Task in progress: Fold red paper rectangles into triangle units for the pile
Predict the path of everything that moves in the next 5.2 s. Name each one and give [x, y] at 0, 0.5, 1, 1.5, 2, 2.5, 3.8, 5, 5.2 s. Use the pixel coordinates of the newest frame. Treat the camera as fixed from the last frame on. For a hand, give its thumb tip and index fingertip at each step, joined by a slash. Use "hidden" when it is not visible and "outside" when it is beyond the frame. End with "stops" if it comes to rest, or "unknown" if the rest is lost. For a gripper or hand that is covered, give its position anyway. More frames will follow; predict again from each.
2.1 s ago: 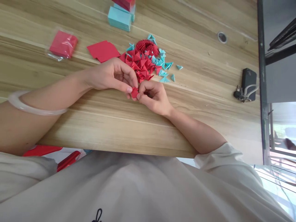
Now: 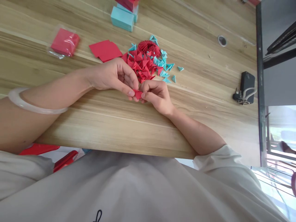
red folded paper piece: [138, 95] [136, 96] [135, 94] [137, 90] [138, 87] [134, 93] [133, 94] [137, 87] [138, 88]
left hand: [136, 98]/[135, 92] [138, 94]/[138, 90] [141, 91]/[137, 83] [141, 77]/[132, 73] [143, 90]/[135, 84] [136, 93]/[134, 90] [136, 94]/[133, 93] [139, 89]/[138, 83] [137, 90]/[137, 87]
right hand: [137, 94]/[146, 99] [137, 88]/[142, 99] [137, 85]/[142, 94] [138, 83]/[141, 91] [143, 80]/[140, 89] [134, 90]/[137, 92] [131, 93]/[134, 96] [138, 92]/[139, 88] [138, 92]/[139, 88]

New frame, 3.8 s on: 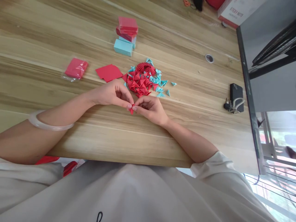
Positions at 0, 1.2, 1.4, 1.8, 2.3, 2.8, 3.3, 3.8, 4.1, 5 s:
red folded paper piece: [132, 109] [135, 103] [137, 104] [134, 108] [135, 108] [134, 106] [134, 104] [133, 103] [136, 105] [134, 102]
left hand: [135, 110]/[133, 108] [137, 105]/[136, 99] [136, 106]/[135, 103] [131, 107]/[132, 108] [133, 109]/[130, 110] [135, 110]/[132, 105] [134, 106]/[131, 103] [133, 101]/[132, 100] stops
right hand: [130, 109]/[134, 110] [136, 107]/[137, 103] [137, 106]/[138, 103] [135, 107]/[136, 107] [134, 105]/[136, 106] [133, 106]/[137, 106] [134, 104]/[138, 105] [133, 104]/[136, 104] [136, 100]/[137, 105] [133, 105]/[136, 103]

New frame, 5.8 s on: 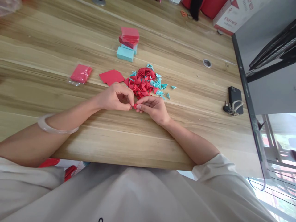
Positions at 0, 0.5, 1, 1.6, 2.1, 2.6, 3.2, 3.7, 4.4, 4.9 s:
red folded paper piece: [135, 106] [137, 104] [137, 102] [138, 105] [138, 101] [136, 102] [136, 101] [138, 103] [137, 104] [136, 100]
left hand: [133, 106]/[131, 109] [136, 105]/[132, 108] [139, 105]/[135, 101] [139, 108]/[136, 105] [139, 103]/[135, 101] [137, 108]/[133, 103] [139, 103]/[125, 100] [131, 103]/[129, 107] [137, 105]/[127, 106] [138, 102]/[125, 100]
right hand: [135, 107]/[136, 105] [136, 106]/[137, 105] [138, 103]/[137, 103] [137, 104]/[139, 104] [138, 104]/[137, 101] [135, 107]/[140, 103] [135, 105]/[137, 104] [136, 106]/[139, 106] [137, 105]/[140, 107] [137, 101]/[137, 103]

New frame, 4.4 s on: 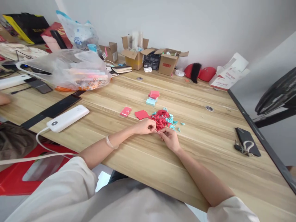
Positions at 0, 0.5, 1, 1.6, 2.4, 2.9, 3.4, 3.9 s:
red paper rectangle: [142, 115] [142, 115] [143, 114] [144, 115] [155, 121] [157, 129] stops
left hand: [157, 132]/[150, 132] [159, 129]/[149, 128] [145, 115]/[144, 114] [145, 116]/[143, 116] [155, 116]/[154, 119] [158, 127]/[156, 125] stops
right hand: [157, 132]/[158, 134] [157, 129]/[156, 131] [164, 125]/[163, 129] [165, 125]/[165, 129] [165, 124]/[160, 128] [160, 128]/[159, 131] [158, 132]/[159, 130] [160, 129]/[158, 129]

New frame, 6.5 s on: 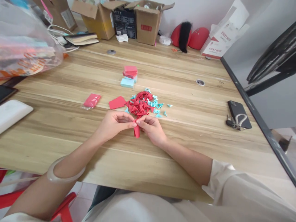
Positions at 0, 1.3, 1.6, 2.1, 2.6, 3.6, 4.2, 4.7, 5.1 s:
red paper rectangle: [137, 129] [135, 125] [132, 121] [133, 120] [136, 123] [133, 123] [135, 124] stops
left hand: [140, 125]/[135, 123] [134, 118]/[131, 120] [130, 114]/[127, 115] [130, 117]/[130, 113] [132, 122]/[131, 124] [132, 119]/[133, 120] [135, 123]/[133, 125] [133, 120]/[134, 119] [135, 122]/[135, 119]

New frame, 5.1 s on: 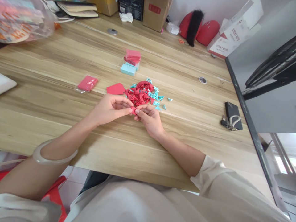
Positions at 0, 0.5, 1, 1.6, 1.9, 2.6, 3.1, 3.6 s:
left hand: [134, 110]/[133, 109] [131, 110]/[134, 109] [135, 104]/[133, 111] [134, 110]/[133, 111] stops

